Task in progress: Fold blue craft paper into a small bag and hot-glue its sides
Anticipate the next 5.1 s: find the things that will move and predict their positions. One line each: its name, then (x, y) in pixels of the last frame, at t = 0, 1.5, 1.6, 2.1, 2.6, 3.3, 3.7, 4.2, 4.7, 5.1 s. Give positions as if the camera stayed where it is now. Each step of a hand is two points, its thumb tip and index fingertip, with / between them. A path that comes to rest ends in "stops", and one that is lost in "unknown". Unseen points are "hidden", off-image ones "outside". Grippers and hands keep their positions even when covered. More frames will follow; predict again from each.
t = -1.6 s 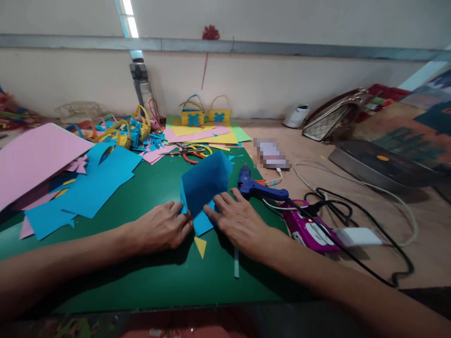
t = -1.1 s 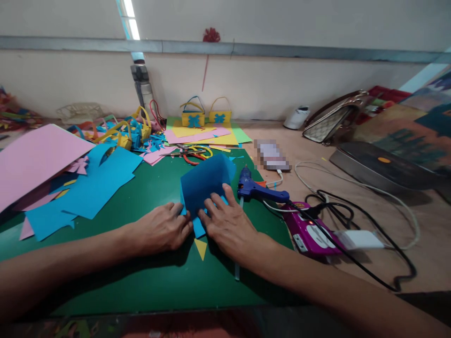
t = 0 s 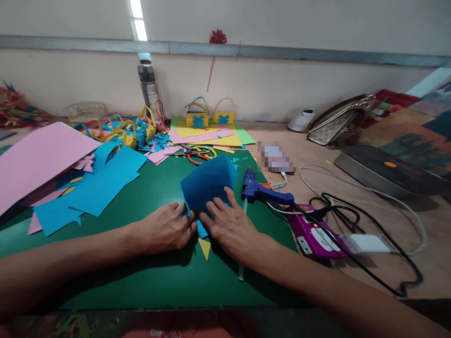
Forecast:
left hand: (192, 227)/(188, 225) (184, 213)/(181, 212) (184, 214)/(181, 213) (182, 215)/(180, 215) (180, 219)/(179, 217) (176, 216)/(176, 221) (175, 221)/(176, 222) (177, 223)/(179, 222) stops
right hand: (208, 222)/(202, 217) (219, 221)/(214, 231) (211, 222)/(214, 232) (198, 220)/(188, 208) (199, 216)/(193, 208) (207, 224)/(204, 220) (204, 219)/(199, 213) (204, 216)/(195, 207) (213, 223)/(205, 216) (200, 216)/(194, 212)

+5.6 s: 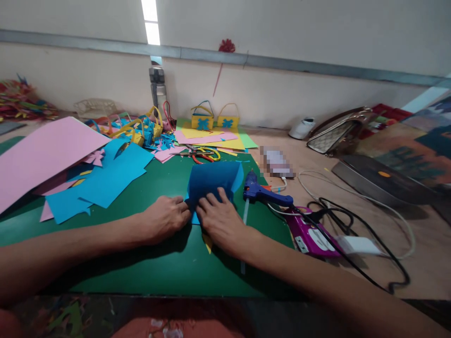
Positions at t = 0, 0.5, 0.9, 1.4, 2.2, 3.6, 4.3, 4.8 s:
folded blue paper bag: (212, 188) (211, 193) (211, 192) (212, 193) (210, 195) (208, 191) (204, 184) (204, 184)
blue hot glue gun: (259, 192) (259, 192) (259, 192) (259, 192) (253, 188) hidden (212, 202) (210, 205)
left hand: (184, 215)/(182, 219) (183, 218)/(182, 220) (184, 218)/(184, 220) (184, 218)/(184, 219) (188, 218)/(188, 217) (183, 204)/(181, 207) (180, 200)/(180, 201) (181, 200)/(180, 202)
right hand: (205, 214)/(198, 207) (239, 222)/(227, 227) (227, 236)/(220, 234) (214, 310)/(204, 310) (265, 201)/(257, 193) unknown

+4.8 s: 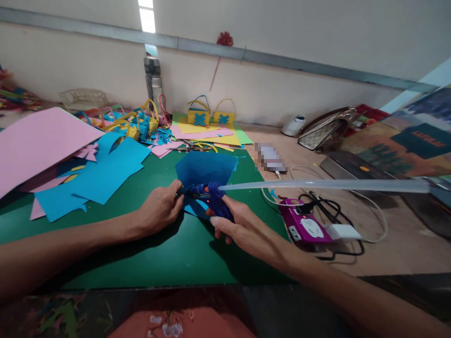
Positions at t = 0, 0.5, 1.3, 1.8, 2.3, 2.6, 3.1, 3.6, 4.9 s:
folded blue paper bag: (204, 178) (204, 180) (204, 177) (205, 181) (207, 184) (207, 185) (206, 186) (207, 186) (211, 185)
blue hot glue gun: (212, 198) (215, 198) (215, 193) (229, 204) (244, 209) (246, 208) (248, 210) (248, 210) (261, 212)
left hand: (181, 194)/(180, 197) (181, 195)/(180, 198) (180, 197)/(182, 198) (183, 201)/(182, 201) (180, 199)/(186, 200) (179, 200)/(190, 194) (180, 202)/(190, 196) (182, 205)/(201, 196) (192, 213)/(196, 212)
right hand: (210, 216)/(209, 214) (216, 219)/(215, 217) (218, 212)/(215, 207) (227, 223)/(223, 217) (239, 227)/(234, 228) (240, 225)/(233, 219) (244, 229)/(235, 215) (243, 229)/(236, 226) (253, 227)/(243, 206)

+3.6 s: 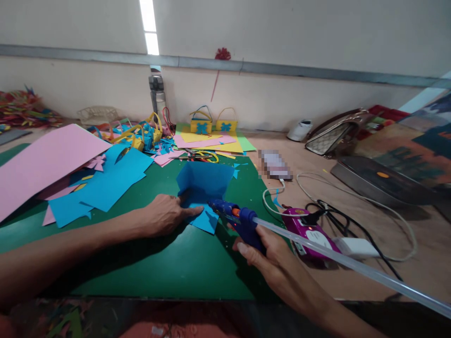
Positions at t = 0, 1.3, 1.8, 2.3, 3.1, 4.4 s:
folded blue paper bag: (204, 194) (207, 194) (206, 189) (205, 185) (204, 195) (196, 191)
blue hot glue gun: (242, 220) (253, 220) (275, 230) (278, 249) (266, 256) (238, 181)
left hand: (180, 213)/(200, 204) (189, 222)/(194, 221) unknown
right hand: (237, 239)/(233, 237) (247, 238)/(240, 215) (266, 250)/(257, 232) (275, 273)/(262, 253) (270, 276)/(254, 240) (257, 180)/(244, 172)

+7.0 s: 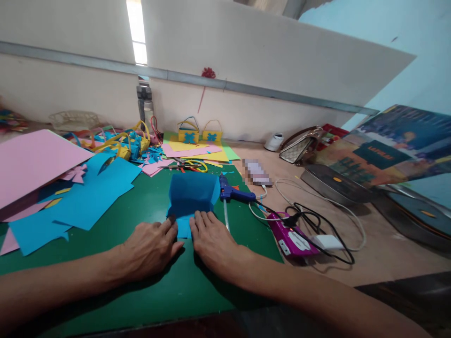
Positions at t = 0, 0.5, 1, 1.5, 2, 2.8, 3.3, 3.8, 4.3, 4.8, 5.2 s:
folded blue paper bag: (192, 201) (190, 204) (191, 202) (196, 198) (196, 198) (197, 197) (195, 195) (201, 201) (202, 200) stops
left hand: (180, 241)/(175, 229) (177, 243)/(175, 240) (171, 211)/(171, 187) (168, 198)/(169, 189) (163, 212)/(158, 224) (165, 221)/(177, 216) (172, 216)/(175, 219) (175, 222)/(178, 221) (174, 222)/(170, 226) stops
right hand: (198, 235)/(190, 221) (222, 209)/(223, 213) (206, 208)/(212, 182) (221, 198)/(216, 188) (225, 209)/(223, 216) (218, 224)/(206, 218) (204, 232)/(200, 217) (199, 228)/(191, 225) (197, 221)/(194, 225) (198, 213)/(193, 219) (194, 213)/(192, 220)

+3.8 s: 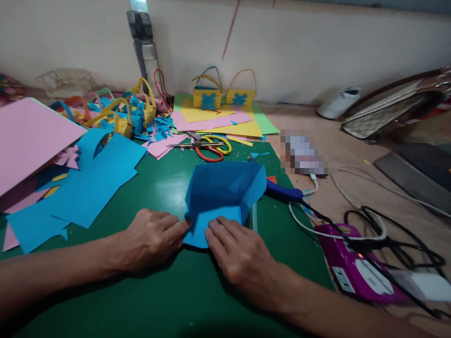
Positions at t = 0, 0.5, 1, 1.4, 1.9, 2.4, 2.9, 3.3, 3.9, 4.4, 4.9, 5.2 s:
folded blue paper bag: (220, 202) (222, 199) (221, 195) (220, 194) (218, 192) (218, 191) (221, 190) (224, 194) (230, 196) (229, 196) (229, 202) (228, 197)
left hand: (184, 232)/(188, 227) (183, 232)/(178, 233) (183, 233)/(178, 233) (184, 234)/(177, 234) (186, 240)/(183, 233) (200, 274)/(197, 235) (209, 281)/(206, 241) (214, 289)/(212, 231) (223, 286)/(222, 226) (230, 292)/(219, 226) (242, 284)/(224, 223) (242, 281)/(224, 221)
right hand: (216, 243)/(205, 232) (213, 228)/(210, 234) (215, 219)/(208, 224) (211, 216)/(207, 224) (210, 213)/(205, 221) (207, 212)/(205, 219) (207, 213)/(205, 218) (234, 233)/(222, 219) (254, 226)/(241, 216) (241, 221)/(237, 225) (257, 243)/(244, 230) (266, 238)/(243, 213)

